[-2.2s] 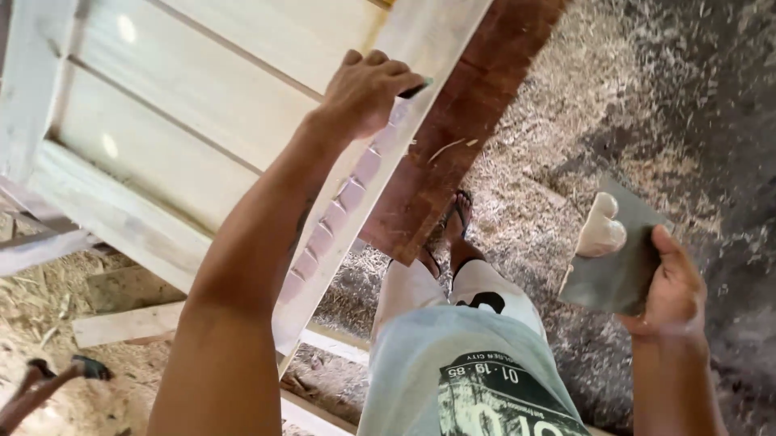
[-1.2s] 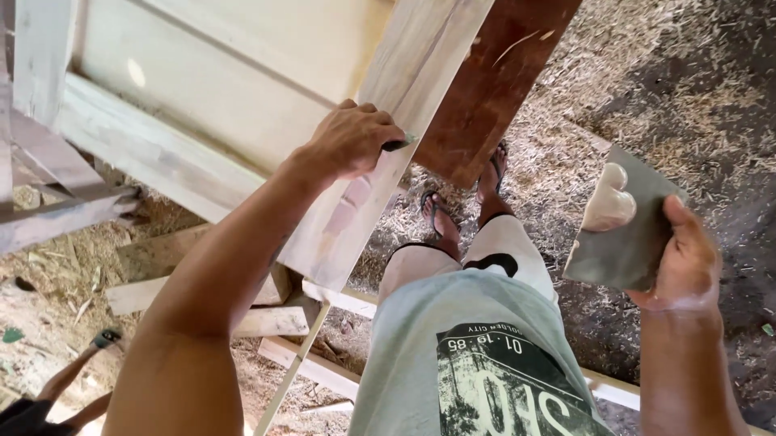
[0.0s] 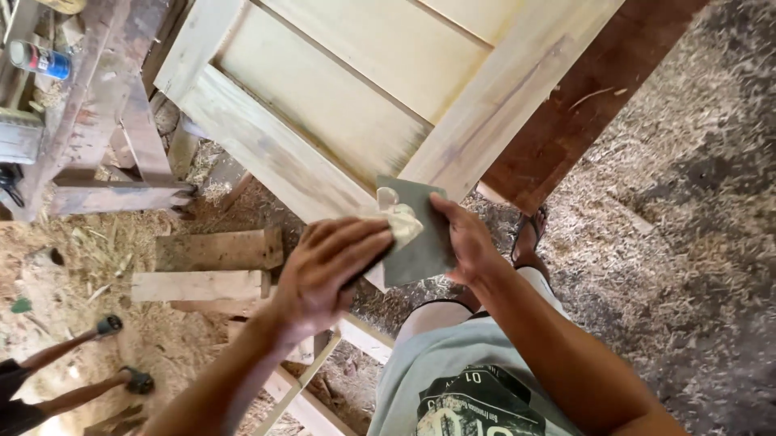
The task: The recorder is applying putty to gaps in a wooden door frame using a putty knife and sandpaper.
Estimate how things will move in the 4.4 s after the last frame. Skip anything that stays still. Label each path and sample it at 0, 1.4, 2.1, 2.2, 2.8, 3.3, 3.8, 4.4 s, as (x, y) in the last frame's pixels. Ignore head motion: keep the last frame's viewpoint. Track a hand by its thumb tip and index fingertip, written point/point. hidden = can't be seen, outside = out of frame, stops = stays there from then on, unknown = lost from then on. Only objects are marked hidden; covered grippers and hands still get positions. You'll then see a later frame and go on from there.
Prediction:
dark metal putty scraper: (373, 252) (404, 230) (375, 255) (371, 263) (357, 275) (345, 257) (362, 239) (388, 248)
grey metal plate with putty blob: (415, 230) (582, 269) (455, 258) (426, 255) (478, 232) (580, 264) (589, 271) (579, 281)
left hand: (374, 255)/(388, 235) (391, 232)/(409, 227) (361, 259)/(380, 244) (362, 277)/(382, 255) (364, 296)/(359, 276) (334, 263)/(334, 251) (345, 239)/(349, 228) (378, 244)/(386, 238)
right hand: (439, 194)/(416, 202) (620, 244)/(589, 238) (470, 230)/(455, 237) (444, 226)/(427, 233) (490, 200)/(461, 203) (600, 233)/(570, 237) (605, 239)/(576, 244) (596, 250)/(566, 255)

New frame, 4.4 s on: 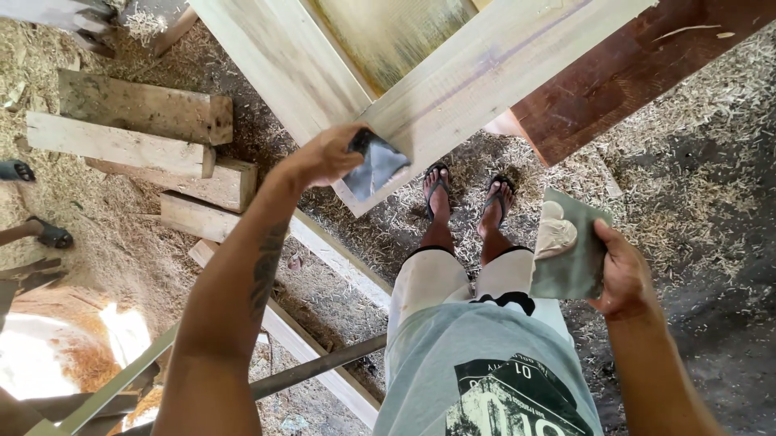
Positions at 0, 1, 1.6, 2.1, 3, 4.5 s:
dark metal putty scraper: (373, 163) (509, 298) (498, 250) (535, 246) outside (293, 213)
grey metal plate with putty blob: (570, 247) (575, 249) (627, 266) (620, 281) (767, 269) (737, 262)
left hand: (362, 156)/(373, 151) (525, 330)/(529, 323) (467, 258)/(476, 216) (516, 252)/(534, 216) (744, 388)/outside (275, 235)/(274, 207)
right hand: (602, 220)/(566, 217) (608, 202)/(563, 210) (674, 207)/(654, 226) (631, 217)/(609, 245) (741, 224)/(689, 244) outside/(773, 215)

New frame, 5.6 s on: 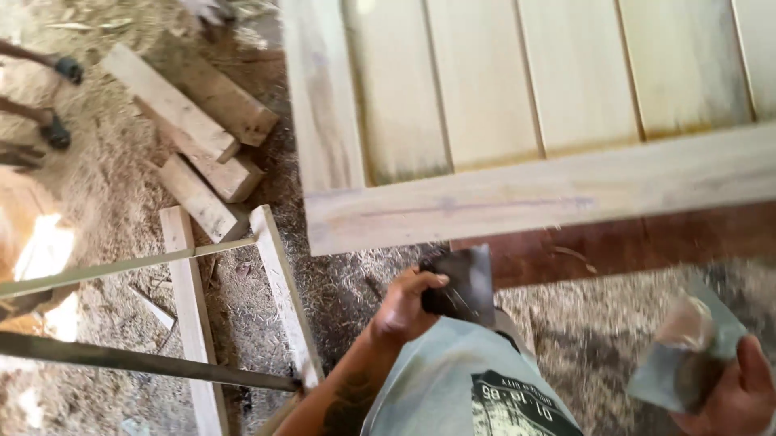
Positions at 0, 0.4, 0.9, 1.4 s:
dark metal putty scraper: (461, 285) (459, 249) (608, 297) outside
grey metal plate with putty blob: (686, 349) (724, 343) outside outside
left hand: (442, 275)/(459, 266) (442, 238)/(466, 221) (600, 290)/(612, 287) outside
right hand: (752, 337)/(706, 307) outside/(744, 268) outside outside

